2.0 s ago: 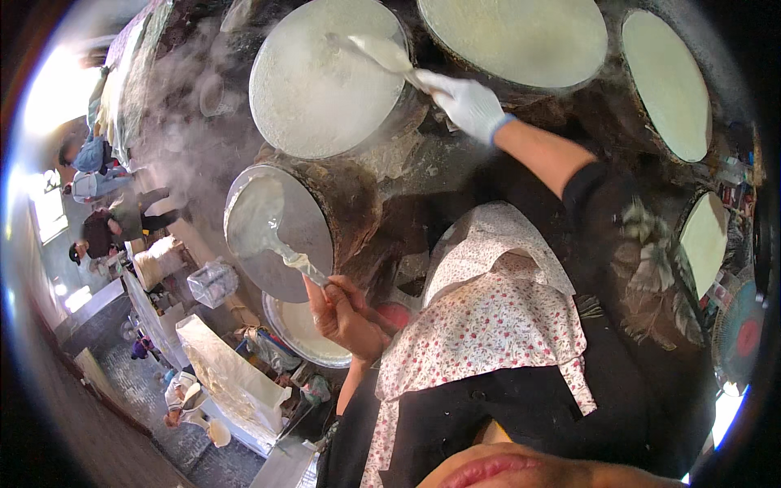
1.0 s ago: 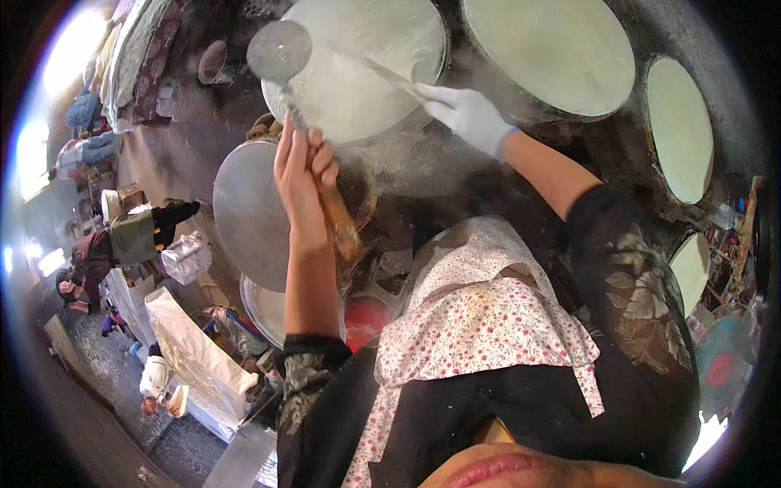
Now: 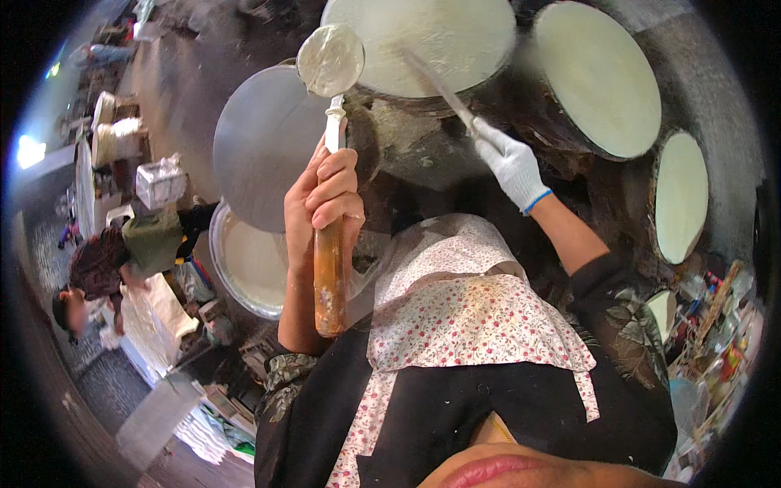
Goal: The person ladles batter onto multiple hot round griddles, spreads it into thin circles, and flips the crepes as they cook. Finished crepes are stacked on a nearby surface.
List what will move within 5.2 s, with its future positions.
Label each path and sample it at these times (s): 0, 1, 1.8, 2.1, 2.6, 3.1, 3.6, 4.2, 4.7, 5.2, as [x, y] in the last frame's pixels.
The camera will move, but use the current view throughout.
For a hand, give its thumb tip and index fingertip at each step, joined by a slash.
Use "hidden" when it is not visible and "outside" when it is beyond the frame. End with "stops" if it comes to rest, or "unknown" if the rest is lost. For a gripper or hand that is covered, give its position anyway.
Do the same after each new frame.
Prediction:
metal ladle with wooden handle: [333, 140] [291, 123] [244, 246] [247, 251] [251, 252] [253, 256] [256, 258] [272, 266] [275, 267] [288, 273]
long spreading spatula: [449, 98] [374, 145] [327, 130] [310, 126] [303, 124] [275, 130] [275, 124] [285, 105] [262, 135] [268, 176]
left hand: [316, 148]/[339, 127] [296, 143]/[292, 123] [262, 265]/[246, 246] [269, 279]/[250, 262] [272, 282]/[255, 264] [275, 284]/[257, 267] [283, 283]/[262, 267] [301, 289]/[279, 275] [301, 289]/[279, 275] [310, 293]/[291, 280]
right hand: [481, 139]/[482, 119] [391, 211]/[400, 184] [333, 163]/[343, 142] [321, 153]/[328, 128] [324, 153]/[323, 131] [302, 149]/[296, 135] [302, 141]/[294, 131] [306, 116]/[298, 110] [290, 137]/[286, 131] [304, 168]/[298, 164]

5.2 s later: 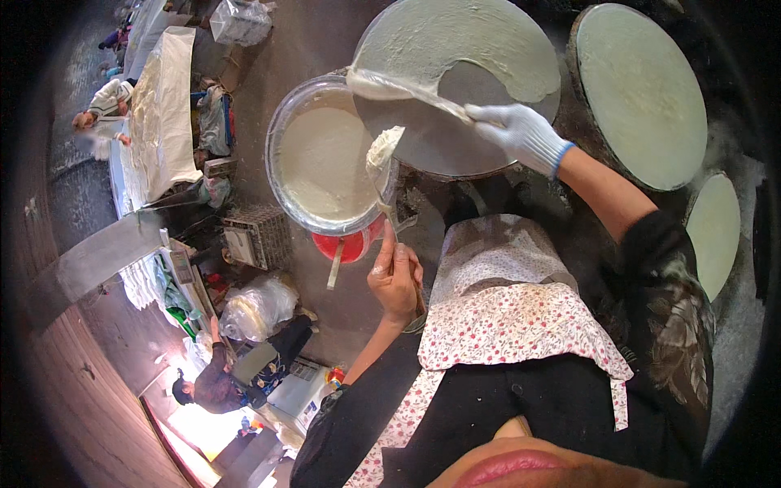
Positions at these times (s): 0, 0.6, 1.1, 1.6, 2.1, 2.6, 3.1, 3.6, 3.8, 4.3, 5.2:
metal ladle with wooden handle: [388, 213] [348, 179] [376, 173] [270, 221] [254, 231] [291, 225] [308, 228] [324, 239] [330, 233] [345, 223] [334, 211]
long spreading spatula: [430, 98] [426, 61] [452, 107] [449, 123] [441, 149] [435, 148] [431, 160] [488, 127] [419, 195] [511, 110] [507, 96]
left hand: [402, 249]/[387, 222] [366, 207]/[352, 183] [394, 203]/[380, 179] [295, 255]/[271, 215] [266, 256]/[258, 228] [295, 255]/[292, 227] [314, 263]/[311, 232] [329, 273]/[324, 240] [335, 270]/[331, 237] [351, 265]/[349, 231] [339, 258]/[335, 228]
right hand: [480, 124]/[469, 112] [472, 98]/[462, 82] [506, 126]/[494, 112] [477, 209]/[474, 160] [436, 191]/[449, 158] [426, 185]/[435, 156] [445, 208]/[445, 179] [486, 184]/[488, 155] [447, 225]/[439, 198] [512, 168]/[516, 140] [501, 142]/[511, 118]

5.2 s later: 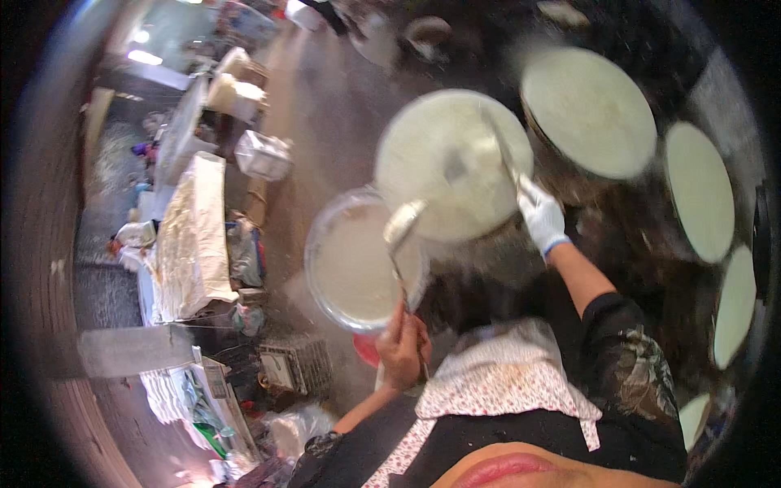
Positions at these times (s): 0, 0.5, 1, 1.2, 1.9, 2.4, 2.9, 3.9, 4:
metal ladle with wooden handle: [399, 278] [390, 280] [376, 307] [374, 308] [418, 242] [383, 255] [379, 277] [498, 207] [515, 215]
long spreading spatula: [508, 159] [478, 184] [485, 173] [467, 191] [478, 207] [508, 181] [490, 204] [464, 218] [467, 229]
left hand: [409, 321]/[401, 295] [399, 319]/[391, 294] [384, 338]/[379, 315] [377, 333]/[374, 311] [415, 238]/[422, 229] [374, 257]/[388, 247] [367, 283]/[391, 260] [471, 199]/[483, 209] [492, 205]/[508, 217]
right hand: [515, 194]/[516, 175] [499, 221]/[498, 201] [501, 214]/[500, 195] [492, 217]/[489, 197] [505, 242]/[504, 222] [525, 217]/[522, 195] [508, 238]/[505, 214] [474, 248]/[470, 226] [475, 259]/[470, 236]

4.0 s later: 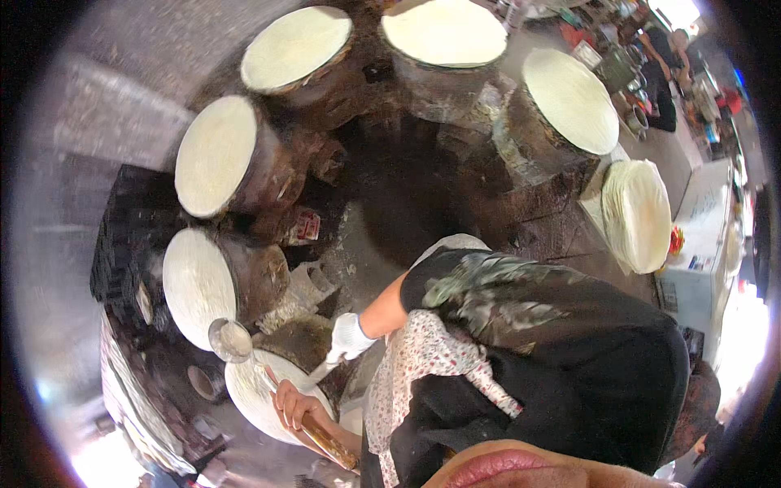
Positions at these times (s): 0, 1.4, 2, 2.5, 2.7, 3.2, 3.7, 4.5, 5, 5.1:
metal ladle with wooden handle: [271, 378] [337, 123] [350, 140] [409, 146] [457, 144] [517, 133] [527, 150] [517, 144] [495, 153] [501, 146]
long spreading spatula: [320, 371] [453, 44] [458, 29] [608, 62] [606, 80] [619, 70] [584, 49] hidden hidden hidden
thin round crepe: [444, 32] [444, 32] [456, 33] [560, 56] [569, 79] [588, 75] [563, 94] [597, 80] [680, 133] [687, 128]
left hand: [269, 397]/[272, 386] [323, 130]/[342, 118] [337, 144]/[356, 129] [403, 160]/[410, 141] [453, 156]/[458, 138] [515, 143]/[519, 129] [529, 161]/[526, 148] [514, 154]/[517, 139] [486, 164]/[499, 151] [490, 153]/[500, 143]
right hand: [343, 357]/[326, 366] [458, 76]/[457, 66] [477, 67]/[481, 64] [597, 86]/[595, 81] [600, 124]/[598, 118] [618, 94]/[621, 81] [590, 60]/[586, 56] [619, 58]/[618, 62] [716, 112]/[714, 106] [715, 112]/[714, 106]

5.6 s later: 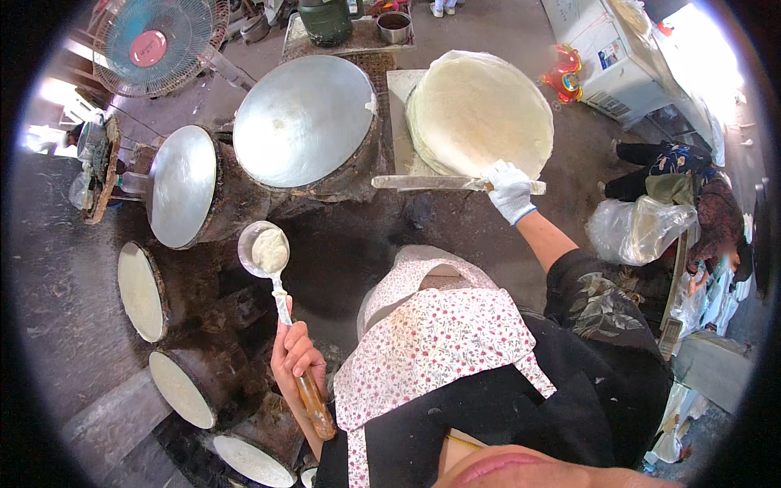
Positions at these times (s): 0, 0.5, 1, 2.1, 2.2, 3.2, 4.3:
metal ladle with wooden handle: [283, 311] [288, 313] [245, 364] [198, 422] [197, 419] [172, 391] [218, 400]
long spreading spatula: [451, 183] [469, 175] [203, 268] [210, 438] [208, 434] [178, 407] [227, 419]
thin round crepe: [483, 116] [569, 164] stops
small dark wiping pad: hidden hidden hidden hidden hidden [221, 98] [296, 195]
left hand: [276, 328]/[283, 297] [284, 335]/[290, 304] [237, 382]/[236, 352] [212, 443]/[203, 425] [210, 439]/[201, 422] [179, 411]/[177, 395] [225, 424]/[229, 407]
right hand: [489, 180]/[489, 175] [500, 181]/[500, 165] [262, 284]/[229, 248] [83, 211]/[76, 187] [78, 207]/[68, 184] [214, 114]/[219, 91] [307, 204]/[288, 195]

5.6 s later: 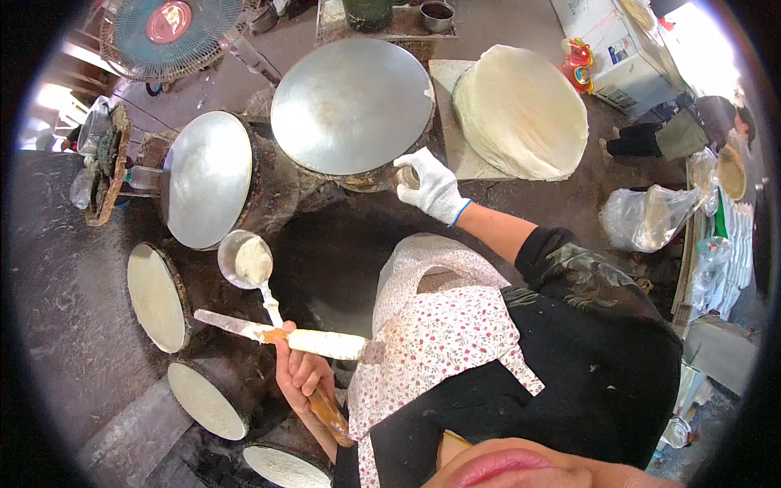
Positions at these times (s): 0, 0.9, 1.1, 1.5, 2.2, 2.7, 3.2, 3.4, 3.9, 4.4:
metal ladle with wooden handle: [273, 312] [291, 348] [297, 368] [301, 382] [323, 405] [341, 392] [408, 393] [414, 383] [397, 367] [418, 484]
long spreading spatula: [278, 335] [295, 367] [305, 386] [315, 397] [334, 418] [350, 402] [350, 383] [360, 376] [379, 360] [392, 464]
small dark wiping pad: [406, 178] [414, 124] [376, 139] [285, 185] [149, 97] hidden hidden hidden hidden hidden
left hand: [271, 340]/[283, 328] [291, 373]/[301, 362] [301, 390]/[309, 382] [313, 403]/[315, 388] [339, 418]/[337, 406] [353, 400]/[352, 391] [416, 396]/[409, 395] [414, 379]/[409, 389] [398, 370]/[403, 370] outside/[432, 484]
right hand: [404, 180]/[403, 165] [412, 126]/[413, 121] [360, 198]/[359, 192] [282, 200]/[265, 188] [129, 103]/[124, 98] [317, 353]/[298, 340] [363, 350]/[351, 363] [362, 347]/[352, 357] [384, 336]/[377, 347] [399, 425]/[388, 448]

